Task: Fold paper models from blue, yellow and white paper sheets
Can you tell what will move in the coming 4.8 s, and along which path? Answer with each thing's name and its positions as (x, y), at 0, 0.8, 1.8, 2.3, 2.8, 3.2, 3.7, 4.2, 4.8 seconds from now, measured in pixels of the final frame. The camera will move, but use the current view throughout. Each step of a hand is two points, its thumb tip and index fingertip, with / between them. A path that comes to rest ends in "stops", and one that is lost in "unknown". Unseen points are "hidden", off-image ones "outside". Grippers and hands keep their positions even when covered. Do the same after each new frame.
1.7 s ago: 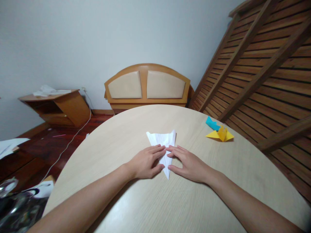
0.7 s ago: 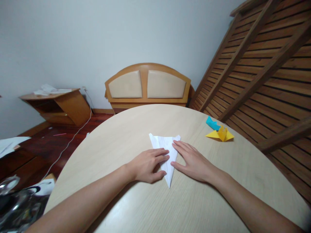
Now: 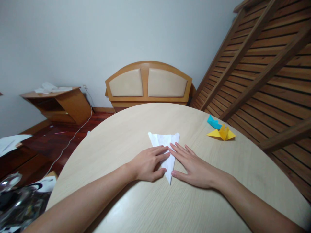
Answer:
right hand: (171, 175)/(167, 149) (170, 169)/(166, 147) (168, 172)/(165, 147) (169, 188)/(165, 149) (171, 176)/(165, 148) (169, 185)/(165, 148) (168, 177)/(165, 148) (169, 171)/(167, 145) (173, 154)/(169, 141)

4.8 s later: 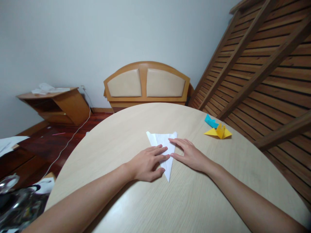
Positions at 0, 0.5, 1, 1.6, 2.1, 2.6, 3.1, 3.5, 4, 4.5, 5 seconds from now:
white folded paper airplane: (164, 150) (164, 150) (164, 151) (155, 147) (154, 147) (156, 157) (158, 155) (151, 162) (150, 164) (149, 151) (148, 152)
left hand: (163, 172)/(170, 157) (163, 173)/(170, 157) (164, 173)/(171, 157) (161, 159)/(162, 156) (159, 154)/(153, 157) (155, 153)/(155, 152) (161, 159)/(160, 154) (155, 162)/(154, 157) (155, 164)/(155, 158) (154, 152)/(157, 152) (160, 152)/(161, 155)
right hand: (171, 152)/(167, 140) (177, 140)/(175, 138) (175, 145)/(177, 133) (171, 162)/(166, 157) (173, 156)/(172, 159) (172, 157)/(172, 160) (170, 159)/(174, 158) (176, 157)/(180, 160) (173, 158)/(177, 160) (176, 147)/(176, 139) (172, 149)/(171, 151)

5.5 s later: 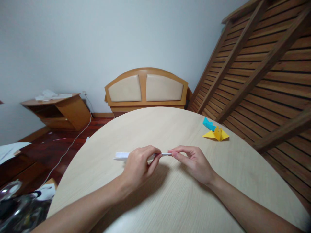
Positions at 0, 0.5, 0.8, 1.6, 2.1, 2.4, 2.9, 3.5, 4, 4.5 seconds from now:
white folded paper airplane: (147, 155) (148, 158) (150, 159) (157, 165) (158, 166) (160, 159) (160, 158) (160, 158) (162, 159) (162, 160)
left hand: (159, 155)/(161, 157) (160, 156)/(163, 158) (161, 157)/(161, 158) (159, 160)/(160, 164) (157, 157)/(150, 160) (152, 149)/(155, 145) (170, 177)/(172, 157) (163, 174)/(169, 157) (157, 159)/(164, 156) (156, 169)/(163, 166)
right hand: (170, 152)/(167, 154) (169, 156)/(169, 158) (170, 155)/(168, 157) (173, 158)/(172, 161) (176, 158)/(176, 163) (177, 155)/(177, 159) (175, 156)/(174, 159) (181, 170)/(168, 164) (178, 173)/(160, 165) (178, 172)/(164, 162)

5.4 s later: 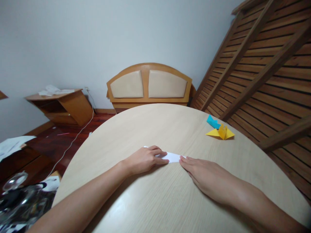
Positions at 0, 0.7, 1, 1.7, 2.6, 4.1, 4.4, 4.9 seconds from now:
white folded paper airplane: (165, 157) (165, 157) (164, 157) (161, 157) (161, 157) (153, 157) (151, 154) (148, 152)
left hand: (163, 164)/(170, 163) (163, 158)/(167, 153) (165, 160)/(170, 156) (169, 168)/(165, 169) (160, 170)/(165, 164) (166, 161)/(169, 159) (164, 157)/(168, 155) (164, 154)/(167, 154)
right hand: (187, 167)/(177, 163) (179, 157)/(176, 157) (185, 158)/(180, 160) (190, 161)/(184, 165) (189, 162)/(183, 167) (185, 158)/(181, 159) (179, 155)/(177, 155) (176, 152)/(175, 154)

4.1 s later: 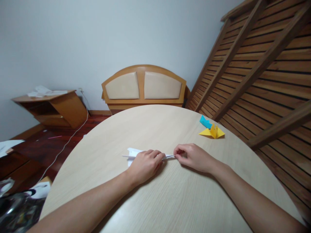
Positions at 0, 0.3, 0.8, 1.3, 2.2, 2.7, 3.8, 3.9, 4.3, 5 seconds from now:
white folded paper airplane: (147, 157) (145, 155) (142, 153) (142, 152) (137, 157) (137, 156) (133, 153) stops
left hand: (160, 160)/(163, 159) (158, 157)/(162, 155) (158, 154)/(161, 154) (157, 153)/(162, 152) (159, 154)/(162, 151) (160, 156)/(163, 152) (159, 155)/(161, 151) (159, 154)/(161, 151) (159, 155)/(162, 153) (160, 156)/(163, 156)
right hand: (178, 157)/(175, 159) (173, 154)/(171, 154) (170, 152)/(169, 153) (168, 151)/(168, 153) (164, 149)/(166, 150) (165, 148)/(166, 152) (164, 151)/(166, 154) (165, 152)/(165, 150) (166, 154)/(166, 154) (166, 156)/(166, 158)

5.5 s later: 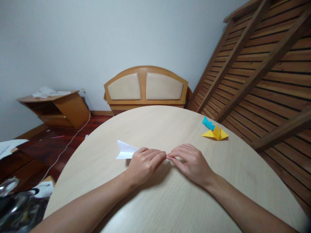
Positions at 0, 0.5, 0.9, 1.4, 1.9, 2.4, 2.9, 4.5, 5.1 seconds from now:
white folded paper airplane: (138, 153) (141, 152) (142, 153) (145, 154) (147, 155) (151, 154) (159, 153) (163, 156) (159, 157)
left hand: (164, 159)/(166, 156) (161, 156)/(162, 157) (161, 157)/(162, 157) (160, 158)/(160, 160) (160, 159)/(159, 160) (159, 158)/(157, 159) (155, 153)/(156, 153) (160, 164)/(163, 162) (156, 163)/(154, 164)
right hand: (168, 158)/(167, 159) (169, 157)/(169, 156) (170, 156)/(169, 158) (167, 157)/(166, 158) (167, 159)/(167, 160) (168, 158)/(167, 158) (173, 154)/(172, 155) (175, 153)/(171, 155) (170, 160)/(169, 162)

